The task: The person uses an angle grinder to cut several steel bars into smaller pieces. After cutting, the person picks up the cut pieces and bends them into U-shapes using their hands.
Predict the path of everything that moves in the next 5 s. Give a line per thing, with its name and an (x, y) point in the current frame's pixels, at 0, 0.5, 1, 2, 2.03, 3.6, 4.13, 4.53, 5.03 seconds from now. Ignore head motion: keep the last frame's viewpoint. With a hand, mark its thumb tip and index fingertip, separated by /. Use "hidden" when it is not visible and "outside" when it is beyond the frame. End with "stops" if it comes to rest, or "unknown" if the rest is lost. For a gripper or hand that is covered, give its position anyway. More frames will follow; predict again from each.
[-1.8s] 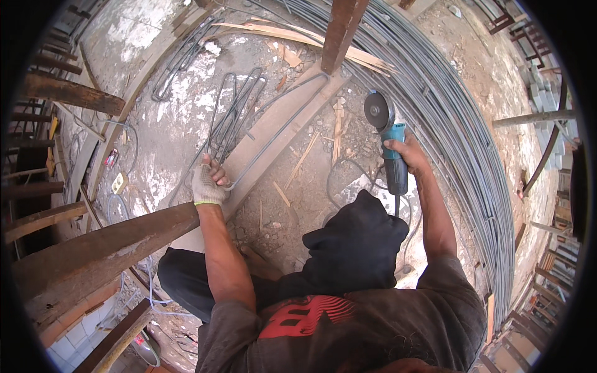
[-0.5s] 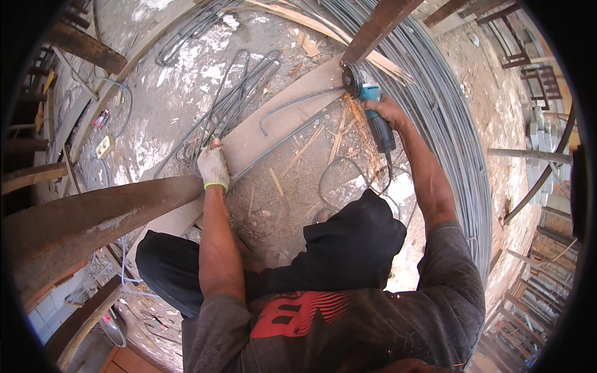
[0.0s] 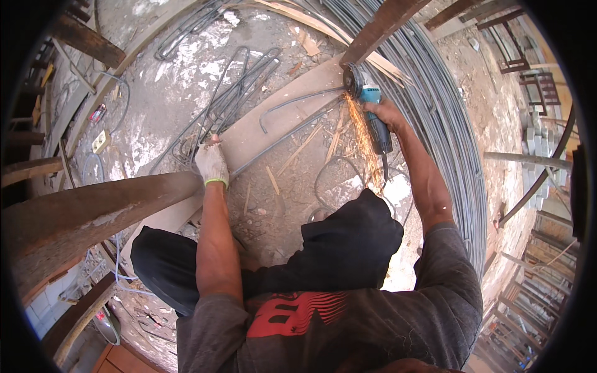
teal angle grinder: (369, 106) (370, 107) (371, 108) (405, 146) (405, 146) (430, 201) (419, 180) (407, 171) (399, 168)
bent steel bar with hooked ends: (294, 121) (293, 122) (294, 123) (222, 82) (213, 87) (204, 96) stops
bent steel bar with hooked ends: (189, 30) (189, 30) (189, 30) (189, 30) (189, 30) (197, 30) (303, 149) (311, 139) (323, 130)
bent steel bar with hooked ends: hidden hidden hidden hidden hidden hidden (268, 118) (293, 87) (293, 87)
bent steel bar with hooked ends: hidden hidden hidden hidden hidden hidden (253, 119) (234, 117) (234, 117)
left hand: (214, 135)/(220, 144) (214, 134)/(220, 142) (214, 134)/(220, 141) (187, 144)/(191, 147) (189, 145)/(188, 146) (169, 33)/(165, 36) (229, 190)/(221, 182) (309, 163)/(306, 143) (317, 141)/(306, 138)
right hand: (363, 107)/(364, 98) (363, 108)/(366, 100) (363, 107)/(365, 102) (402, 145)/(403, 138) (402, 147)/(403, 139) (432, 196)/(429, 194) (419, 183)/(415, 175) (406, 172)/(405, 162) (396, 170)/(398, 158)

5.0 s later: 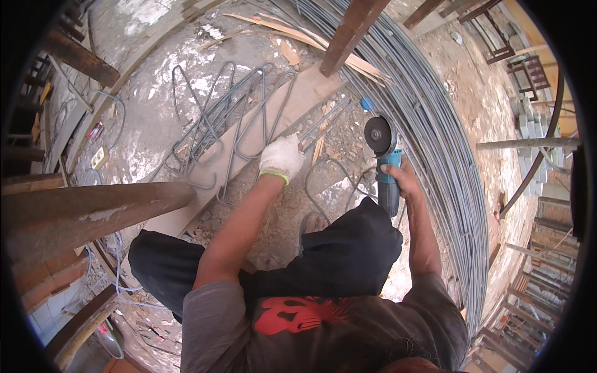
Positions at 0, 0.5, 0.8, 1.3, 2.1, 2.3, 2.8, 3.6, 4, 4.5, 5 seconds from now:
teal angle grinder: (386, 165) (365, 136) (356, 123) (344, 112) (344, 111) (344, 109) (347, 112) (400, 141) (384, 150) (364, 121) (353, 116)
bent steel bar with hooked ends: (308, 135) (279, 123) (286, 122) (285, 120) (286, 121) (286, 121) (285, 120) (188, 99) (178, 91) stops
bent steel bar with hooked ends: (264, 126) (264, 126) (264, 126) (264, 126) (264, 126) (264, 126) (264, 126) (264, 126) (265, 114) (292, 127) (291, 125)
left hand: (302, 146)/(292, 145) (275, 116)/(264, 117) (288, 134)/(269, 113) (287, 136)/(271, 113) (288, 136)/(272, 113) (288, 136)/(273, 114) (288, 136)/(273, 114) (232, 89)/(203, 80) (273, 124)/(252, 113) (289, 147)/(280, 120) (289, 147)/(280, 118)
right hand: (383, 167)/(384, 155) (362, 138)/(364, 127) (349, 122)/(353, 114) (337, 113)/(342, 108) (337, 113)/(340, 106) (337, 112)/(339, 106) (337, 114)/(341, 107) (395, 141)/(397, 133) (380, 153)/(382, 141) (357, 124)/(362, 115) (347, 117)/(352, 110)

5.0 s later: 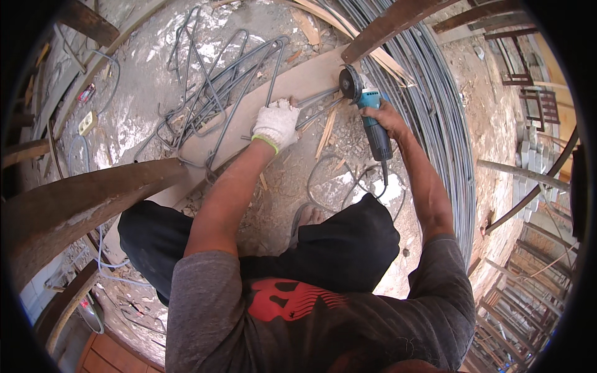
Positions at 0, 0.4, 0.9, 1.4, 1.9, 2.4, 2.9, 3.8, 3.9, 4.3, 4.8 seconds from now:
teal angle grinder: (368, 111) (369, 111) (368, 110) (368, 110) (369, 110) (369, 111) (398, 135) (400, 156) (400, 154) (385, 135) (362, 104)
bent steel bar with hooked ends: (303, 109) (304, 110) (304, 110) (304, 110) (304, 110) (305, 110) (317, 124) (186, 88) stops
bent steel bar with hooked ends: (250, 96) (250, 96) (250, 96) (250, 96) (250, 96) (250, 96) (250, 96) (253, 97) (263, 96) (298, 112) (294, 106)
left hand: (296, 132)/(291, 99) (297, 131)/(292, 100) (297, 129)/(292, 99) (297, 130)/(292, 100) (297, 129)/(292, 100) (297, 128)/(292, 100) (312, 126)/(303, 123) (270, 113)/(257, 100) (277, 110)/(267, 98) (293, 109)/(286, 105) (287, 105)/(284, 100)
right hand: (363, 111)/(368, 104) (362, 112)/(366, 104) (361, 111)/(365, 105) (360, 112)/(366, 105) (362, 113)/(366, 107) (361, 113)/(366, 106) (393, 136)/(396, 124) (397, 157)/(399, 145) (395, 154)/(398, 140) (381, 137)/(384, 124) (355, 105)/(359, 97)

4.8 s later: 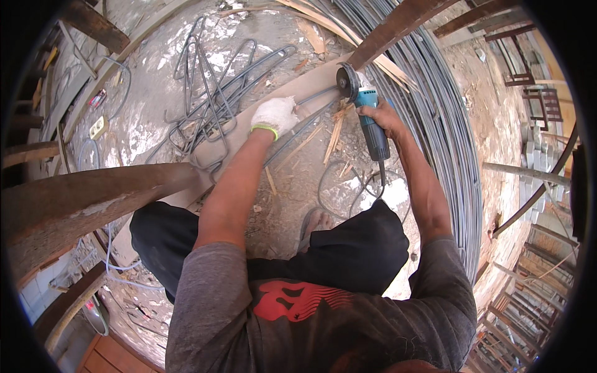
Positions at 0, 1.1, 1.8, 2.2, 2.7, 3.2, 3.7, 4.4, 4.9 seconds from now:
teal angle grinder: (366, 109) (360, 106) (358, 106) (358, 106) (374, 118) (415, 200) (399, 182) (398, 241) (393, 256)
bent steel bar with hooked ends: (300, 112) (301, 116) (300, 117) (301, 118) (304, 115) (315, 121) (302, 115) (286, 113) (282, 113)
left hand: (294, 112)/(290, 108) (293, 114)/(291, 109) (294, 113)/(291, 108) (295, 113)/(292, 109) (296, 109)/(290, 107) (305, 109)/(298, 106) (298, 106)/(290, 105) (285, 105)/(275, 107) (282, 101)/(276, 105)
right hand: (359, 111)/(363, 103) (354, 108)/(355, 101) (354, 110)/(355, 104) (353, 107)/(354, 102) (368, 117)/(383, 107) (414, 190)/(412, 190) (400, 190)/(390, 188) (396, 245)/(386, 240) (393, 257)/(381, 251)

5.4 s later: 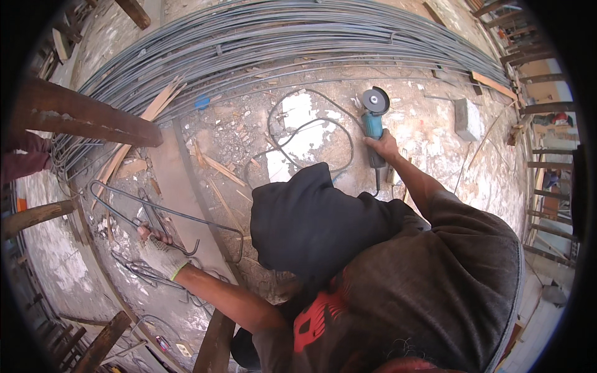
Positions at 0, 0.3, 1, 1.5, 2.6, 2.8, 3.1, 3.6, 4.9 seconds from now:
teal angle grinder: (374, 126) (377, 123) (374, 172) (374, 172) (374, 172) (374, 172) (374, 172) hidden hidden
bent steel bar with hooked ends: (160, 219) (128, 237) (112, 264) (110, 311) (132, 289) (126, 298) (137, 294) outside (136, 270)
left hand: (139, 228)/(146, 226) (118, 248)/(126, 241) (115, 257)/(121, 244) (105, 277)/(113, 265) (149, 249)/(159, 238) (153, 269)/(166, 265) (174, 260)/(181, 254) (275, 360)/(273, 350) (291, 307)/(286, 305)
right hand: (365, 137)/(377, 134) (368, 139)/(384, 135) (296, 115)/(293, 97) (156, 283)/(157, 277) (158, 274)/(169, 269) (134, 243)/(148, 254) (167, 283)/(156, 268) (102, 215)/(103, 206) (154, 229)/(150, 220)

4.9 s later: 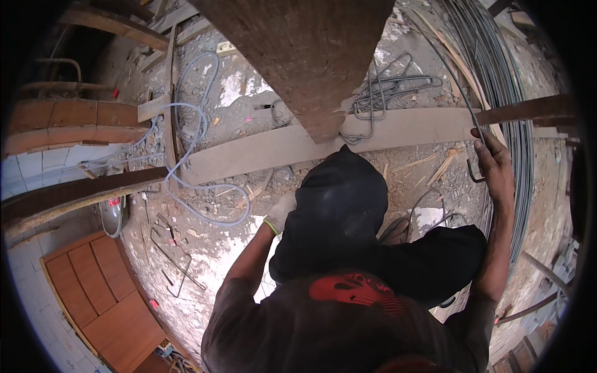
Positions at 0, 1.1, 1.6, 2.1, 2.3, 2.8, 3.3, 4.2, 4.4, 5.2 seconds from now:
bent steel bar with hooked ends: hidden hidden hidden (364, 81) (369, 74) (413, 31) (461, 61) (414, 78) (404, 139) (210, 254)
bent steel bar with hooked ends: (457, 93) (207, 181) (172, 258) stops
left hand: (305, 205)/(304, 197) (218, 212)/(220, 219) (233, 197)/(229, 193) (356, 168)/(355, 168) (359, 163)/(356, 161) (408, 50)/(423, 66) (451, 87)/(449, 117) (398, 86)/(392, 101) (369, 154)/(355, 158) (219, 262)/(230, 264)
right hand: (481, 142)/(477, 132) (451, 100)/(449, 83) (421, 141)/(421, 126) (362, 126)/(368, 131) (374, 99)/(375, 111) (449, 112)/(441, 121) (469, 111)/(463, 130) (520, 132)/(520, 123) (510, 125)/(512, 117) (413, 78)/(410, 73)

